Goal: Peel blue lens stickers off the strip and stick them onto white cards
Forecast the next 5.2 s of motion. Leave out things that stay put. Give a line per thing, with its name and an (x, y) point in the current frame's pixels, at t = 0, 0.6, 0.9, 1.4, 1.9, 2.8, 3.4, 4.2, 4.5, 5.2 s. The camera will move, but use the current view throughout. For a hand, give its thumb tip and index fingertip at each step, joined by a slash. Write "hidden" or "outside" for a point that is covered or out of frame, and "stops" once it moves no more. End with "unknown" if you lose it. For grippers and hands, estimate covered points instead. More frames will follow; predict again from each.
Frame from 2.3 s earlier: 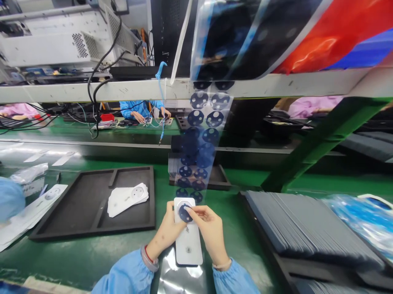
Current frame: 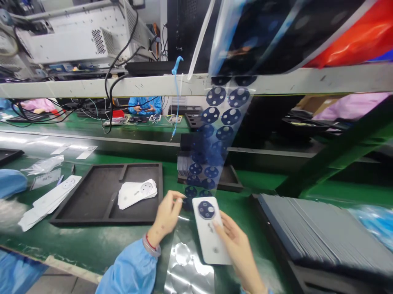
white phone-shaped card: (211, 230) (248, 239) stops
white phone-shaped card: (137, 193) (140, 187) (170, 203) (176, 210) (177, 209) (197, 237) (196, 237) (204, 239) (222, 233) (255, 247)
round blue lens sticker: (206, 210) (235, 220) (235, 220) (235, 220) (235, 220) (235, 220) (235, 220) (235, 220) (235, 220) hidden
round blue lens sticker: hidden hidden hidden hidden (200, 212) (195, 216) (195, 216) (200, 217) (215, 214) (240, 224)
clear strip of blue stickers: (208, 151) (208, 151) (208, 151) (215, 152) (213, 151) (213, 151) (213, 151) (213, 151) (213, 151) (214, 155)
left hand: (178, 196)/(181, 196) (151, 188)/(142, 177) (169, 182)/(183, 193) (175, 188)/(192, 201) (186, 199)/(174, 194) (186, 210)/(188, 205) (186, 210)/(190, 206) (201, 218)/(194, 207) (174, 194)/(175, 188) (156, 189)/(145, 176)
right hand: (214, 222)/(213, 211) (201, 211)/(199, 197) (194, 210)/(193, 194) (203, 211)/(194, 202) (203, 212)/(205, 213) (198, 214)/(199, 216) (198, 214)/(199, 216) (209, 208)/(206, 200) (225, 227)/(223, 217) (205, 213)/(202, 203)

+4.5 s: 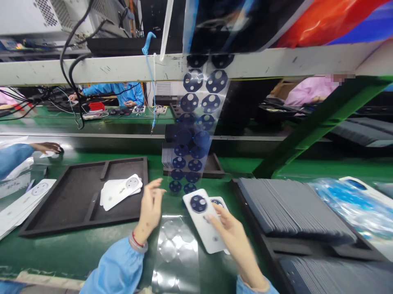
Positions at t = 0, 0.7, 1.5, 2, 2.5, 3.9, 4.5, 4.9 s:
white phone-shaped card: (205, 220) (233, 228) stops
white phone-shaped card: (122, 191) (126, 187) (160, 206) (178, 221) (185, 221) (185, 219) (184, 220) (184, 227)
round blue lens sticker: (198, 203) (220, 209) stops
round blue lens sticker: hidden (189, 202) (186, 205) (179, 203) (183, 204) stops
left hand: (157, 189)/(159, 183) (140, 185)/(127, 174) (160, 183)/(172, 188) (180, 202)/(174, 200) (177, 203)/(179, 201) (178, 205)/(179, 201) (182, 207)/(179, 202) (189, 211)/(179, 204)
right hand: (207, 214)/(206, 205) (189, 203)/(186, 194) (194, 207)/(187, 208) (183, 201)/(184, 199) (184, 203)/(187, 203) (186, 203)/(188, 205) (186, 203)/(188, 205) (189, 198)/(189, 198)

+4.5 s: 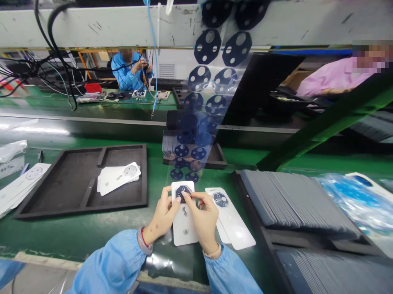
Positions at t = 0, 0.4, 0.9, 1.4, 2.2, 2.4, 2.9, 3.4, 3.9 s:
white phone-shaped card: (185, 213) (184, 219) (204, 222) (246, 223) stops
round blue lens sticker: (183, 194) (183, 196) (197, 200) hidden hidden hidden (226, 197) stops
round blue lens sticker: hidden hidden hidden hidden hidden hidden (177, 185) (178, 193) (174, 206)
clear strip of blue stickers: (196, 131) (196, 131) (196, 131) (196, 131) (197, 144) (199, 144) (207, 133) (206, 136) (203, 134)
left hand: (181, 197)/(178, 191) (188, 201)/(177, 193) (183, 200)/(183, 201) (172, 181)/(165, 171) (175, 190)/(173, 183) (175, 188)/(173, 184) (173, 188)/(172, 182) (175, 189)/(177, 193) (138, 176)/(132, 161)
right hand: (185, 193)/(188, 194) (188, 188)/(189, 187) (196, 221)/(210, 197) (202, 172)/(218, 159) (202, 164)/(204, 169) (216, 162)/(217, 158) (182, 189)/(179, 176) (186, 196)/(177, 193) (177, 205)/(181, 208)

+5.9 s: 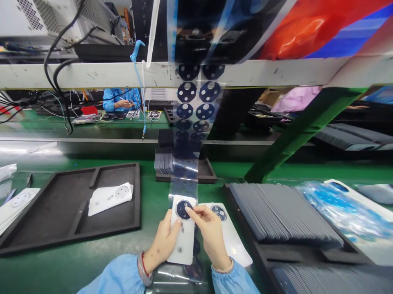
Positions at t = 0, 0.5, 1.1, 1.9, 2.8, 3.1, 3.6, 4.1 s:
white phone-shaped card: (182, 230) (181, 231) (181, 231) (181, 230) (183, 236) (179, 230) (229, 217) (226, 223)
round blue lens sticker: (184, 210) (184, 210) (184, 210) (184, 210) (183, 214) (178, 207) (223, 197) (219, 205)
left hand: (182, 218)/(184, 217) (181, 218)/(183, 215) (180, 220)/(183, 219) (181, 220)/(183, 218) (185, 220)/(183, 212) (178, 212)/(179, 208) (139, 187)/(135, 181) (128, 198)/(120, 186)
right hand: (186, 209)/(190, 211) (186, 209)/(190, 210) (185, 209)/(190, 210) (186, 209)/(190, 209) (182, 209)/(190, 194) (182, 209)/(185, 191) (225, 194)/(228, 185) (194, 253)/(191, 223)

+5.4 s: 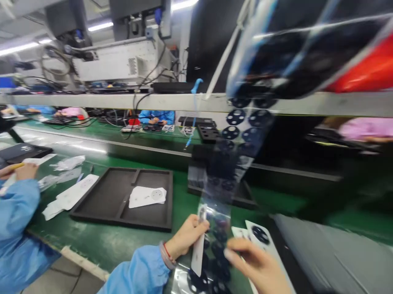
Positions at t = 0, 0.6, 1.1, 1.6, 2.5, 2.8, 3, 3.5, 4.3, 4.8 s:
white phone-shaped card: (199, 241) (211, 242) (212, 243) (212, 244) (210, 243) (210, 243) (209, 236) (257, 243) (271, 257) (271, 257)
white phone-shaped card: (147, 197) (147, 197) (147, 197) (147, 197) (147, 197) (147, 197) (147, 197) (147, 197) (168, 193) (185, 216)
round blue lens sticker: hidden (211, 222) (211, 221) (211, 222) (209, 223) (208, 220) (206, 216) (250, 221) (259, 233) (259, 233)
clear strip of blue stickers: (222, 180) (233, 167) stops
left hand: (210, 221)/(204, 224) (210, 230)/(207, 214) (211, 232)/(208, 215) (211, 232)/(207, 215) (206, 220)/(202, 225) (207, 219)/(202, 220) (207, 216)/(198, 217) (174, 193)/(167, 183) (180, 199)/(171, 185) (190, 201)/(192, 207)
right hand: (221, 251)/(225, 252) (210, 217)/(212, 219) (211, 216)/(212, 220) (211, 216)/(212, 221) (208, 216)/(209, 213) (215, 215)/(209, 211) (201, 228)/(215, 206) (244, 244)/(266, 225) (201, 269)/(197, 254) (210, 274)/(199, 270)

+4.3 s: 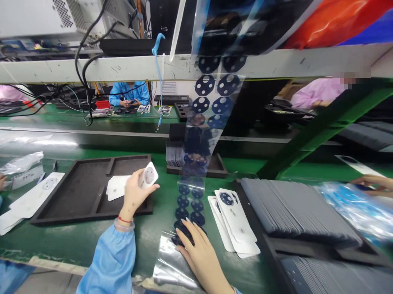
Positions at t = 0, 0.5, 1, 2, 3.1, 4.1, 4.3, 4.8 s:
white phone-shaped card: (143, 180) (159, 201) (167, 204) (180, 209) (178, 203) (185, 213) stops
round blue lens sticker: (178, 239) (176, 243) (176, 240) (188, 193) (176, 191) (183, 196) stops
left hand: (156, 183)/(146, 171) (164, 185)/(168, 189) (171, 187)/(167, 193) (182, 199)/(174, 191) (178, 193)/(175, 196) (185, 206)/(176, 182) stops
right hand: (180, 241)/(176, 229) (187, 243)/(178, 242) (189, 241)/(182, 245) (187, 193)/(190, 191) (196, 193)/(198, 190) (185, 196)/(189, 201) stops

